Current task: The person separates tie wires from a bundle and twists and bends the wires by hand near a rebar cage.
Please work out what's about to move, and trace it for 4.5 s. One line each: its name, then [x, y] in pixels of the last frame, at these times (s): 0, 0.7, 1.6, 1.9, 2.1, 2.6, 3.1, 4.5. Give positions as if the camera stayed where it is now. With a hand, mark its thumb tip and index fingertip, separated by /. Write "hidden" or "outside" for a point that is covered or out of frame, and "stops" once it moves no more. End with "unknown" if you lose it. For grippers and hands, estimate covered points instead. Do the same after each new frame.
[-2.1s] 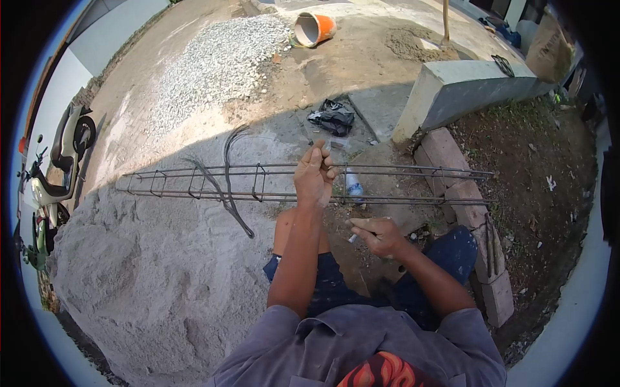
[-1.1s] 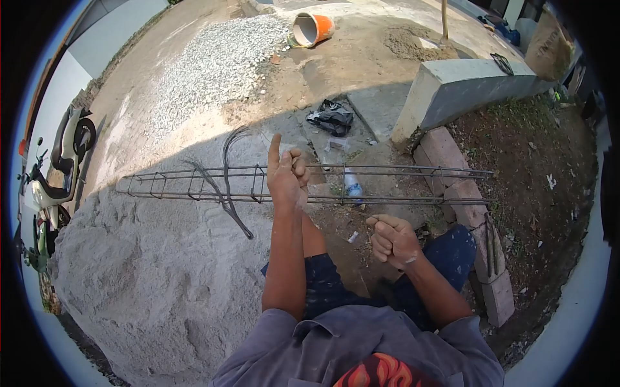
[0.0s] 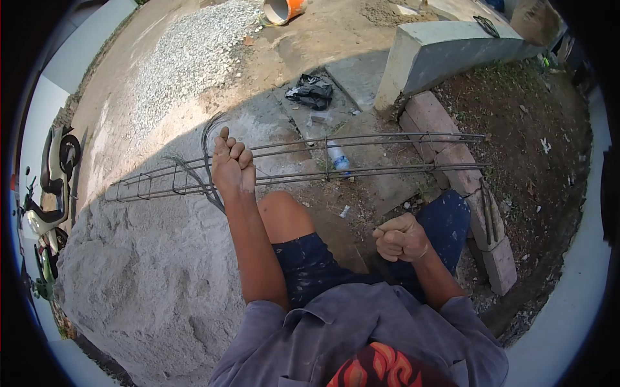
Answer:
folded bundle of tie wires: [208, 192] [208, 192] [208, 192] [208, 192] [208, 192] [208, 192] [213, 165] [198, 182]
thin tie wire: [301, 198] [310, 185] [297, 216] [331, 192] [420, 172] hidden hidden hidden
left hand: [216, 138]/[226, 128] [214, 140]/[225, 133] [204, 147]/[206, 140] [211, 134]/[221, 117] [250, 134]/[248, 124] [206, 195]/[215, 201] [211, 172]/[228, 162] [189, 187]/[201, 177]
right hand: [377, 240]/[364, 240] [407, 220]/[393, 216] [381, 255]/[372, 249] [406, 230]/[399, 225] [483, 200]/[478, 195] [496, 184]/[501, 177] [289, 220]/[282, 206] [417, 244]/[433, 251]

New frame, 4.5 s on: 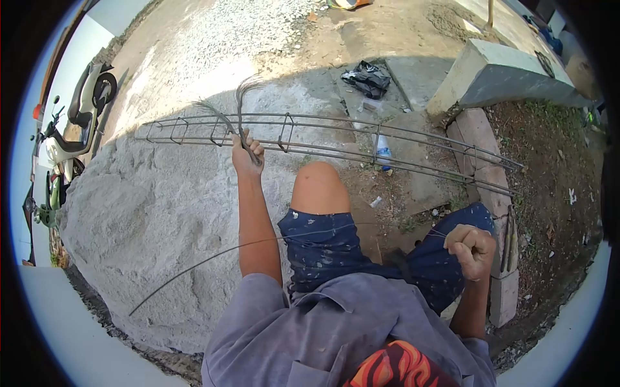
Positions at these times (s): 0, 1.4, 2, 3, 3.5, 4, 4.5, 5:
folded bundle of tie wires: [240, 135] [256, 143] stops
thin tie wire: [291, 235] [463, 192] [410, 154] [467, 168] [468, 147] [426, 135] [439, 146] [439, 150]
left hand: [231, 137]/[247, 130] [473, 193]/[484, 251] [389, 61]/[394, 56] [458, 190]/[456, 202] [463, 154]/[460, 145] [433, 94]/[429, 85] [441, 138]/[442, 135] [448, 138]/[447, 132]
right hand: [455, 242]/[466, 253] [501, 188]/[494, 198] [413, 219]/[407, 224] [499, 147]/[497, 139] [475, 150]/[473, 139] [434, 161]/[428, 149] [438, 156]/[429, 155] [433, 157]/[427, 161]

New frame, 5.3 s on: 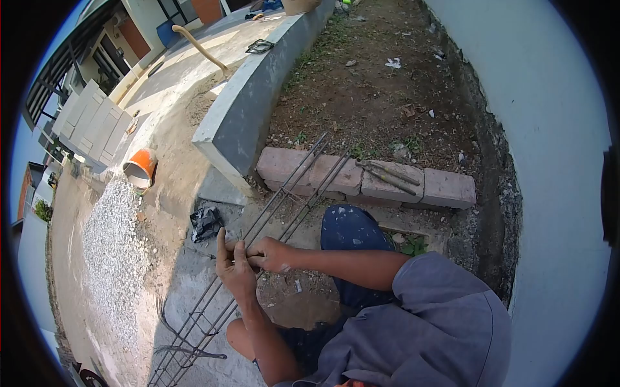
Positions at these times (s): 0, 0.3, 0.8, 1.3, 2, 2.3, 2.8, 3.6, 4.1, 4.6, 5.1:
thin tie wire: [243, 253] [241, 252] [241, 241] [266, 212] [270, 185] [263, 193] [288, 213] [228, 237] [206, 241] [196, 279] [202, 283]
left hand: [240, 244]/[235, 235] [235, 247]/[230, 238] [240, 248]/[227, 238] [238, 281]/[246, 279] [247, 251]/[246, 241] [257, 256]/[258, 252] [272, 281]/[281, 293] [264, 275]/[270, 274] [233, 264]/[238, 258] [207, 278]/[207, 267] [198, 292]/[201, 276]
right hand: [249, 263]/[254, 266] [248, 265]/[250, 267] [246, 244]/[243, 248] [309, 132]/[303, 129] [317, 94]/[313, 92] [310, 91]/[304, 88] [302, 110]/[297, 107] [233, 177]/[232, 161] [241, 256]/[243, 261] [248, 283]/[245, 280] [248, 279]/[243, 275]

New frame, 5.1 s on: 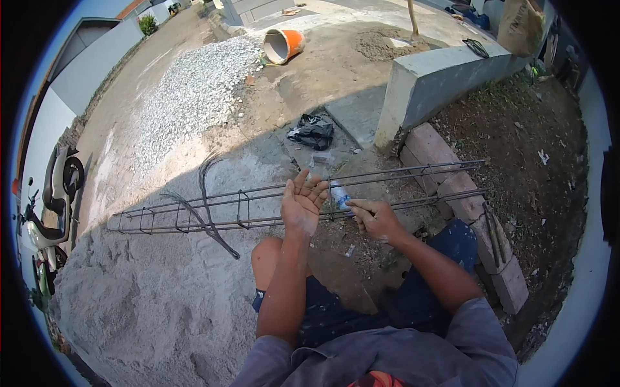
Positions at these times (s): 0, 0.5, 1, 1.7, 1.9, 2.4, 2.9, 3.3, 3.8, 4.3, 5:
thin tie wire: [302, 177] [304, 169] [313, 181] [312, 216] [315, 195] [318, 200] [317, 218] [316, 210] [316, 222] [319, 229] [335, 188]
left hand: [289, 182]/[308, 171] [319, 182]/[330, 173] [322, 184]/[328, 173] [291, 179]/[292, 167] [286, 178]/[285, 167] [277, 179]/[280, 169] [277, 180]/[281, 170] [273, 178]/[276, 169] [262, 177]/[267, 169] [259, 176]/[264, 170] [256, 175]/[268, 171]
right hand: [354, 213]/[348, 206] [352, 221]/[348, 216] [354, 226]/[352, 234] [355, 255]/[356, 255] [365, 216]/[363, 222] [365, 221]/[361, 226] [362, 235]/[359, 244] [360, 227]/[354, 236] [371, 236]/[369, 246] [384, 248]/[378, 249] [402, 194]/[401, 195]

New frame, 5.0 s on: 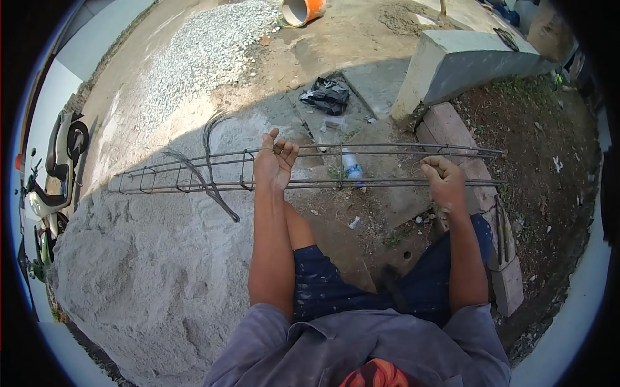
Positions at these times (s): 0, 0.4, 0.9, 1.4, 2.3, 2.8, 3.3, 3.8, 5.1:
folded bundle of tie wires: [212, 190] [212, 190] [212, 190] [212, 190] [208, 177] [197, 70] [333, 55] [335, 46] [335, 41]
thin tie wire: [349, 155] [351, 164] [358, 146] [344, 111] hidden hidden hidden hidden hidden
left hand: [263, 134]/[277, 131] [262, 136]/[281, 134] [258, 135]/[267, 129] [203, 86]/[212, 80] [207, 182]/[202, 188] [192, 64]/[159, 70] [300, 35]/[278, 31] [309, 38]/[300, 32] [310, 39]/[302, 29]
right hand: [420, 171]/[418, 172] [422, 186]/[424, 179] [444, 165]/[436, 165] [453, 143]/[445, 134] [523, 233]/[525, 229] [515, 174]/[516, 164] [367, 142]/[365, 120] [375, 133]/[377, 124] [363, 117]/[353, 119]

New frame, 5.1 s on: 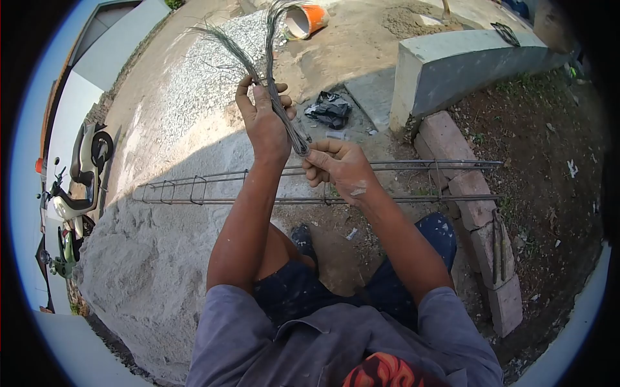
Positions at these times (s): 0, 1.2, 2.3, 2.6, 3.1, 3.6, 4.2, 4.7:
folded bundle of tie wires: [270, 94] [269, 91] [281, 94] [236, 95] [208, 163] [222, 195] [215, 192] [215, 192]
thin tie wire: hidden hidden [304, 124] [282, 109] [387, 48] [341, 78] [288, 98] [282, 130]
left hand: [261, 88]/[256, 78] [258, 90]/[279, 91] [270, 94]/[289, 97] [227, 94]/[244, 94] [209, 155]/[215, 161] [227, 209]/[227, 215] [281, 106]/[294, 109] [259, 97]/[272, 94]
right hand: [311, 153]/[307, 154] [298, 162]/[301, 151] [326, 141]/[323, 146] [316, 164]/[323, 179] [426, 137]/[433, 156] [392, 137]/[401, 154] [326, 182]/[339, 183] [328, 204]/[342, 203]

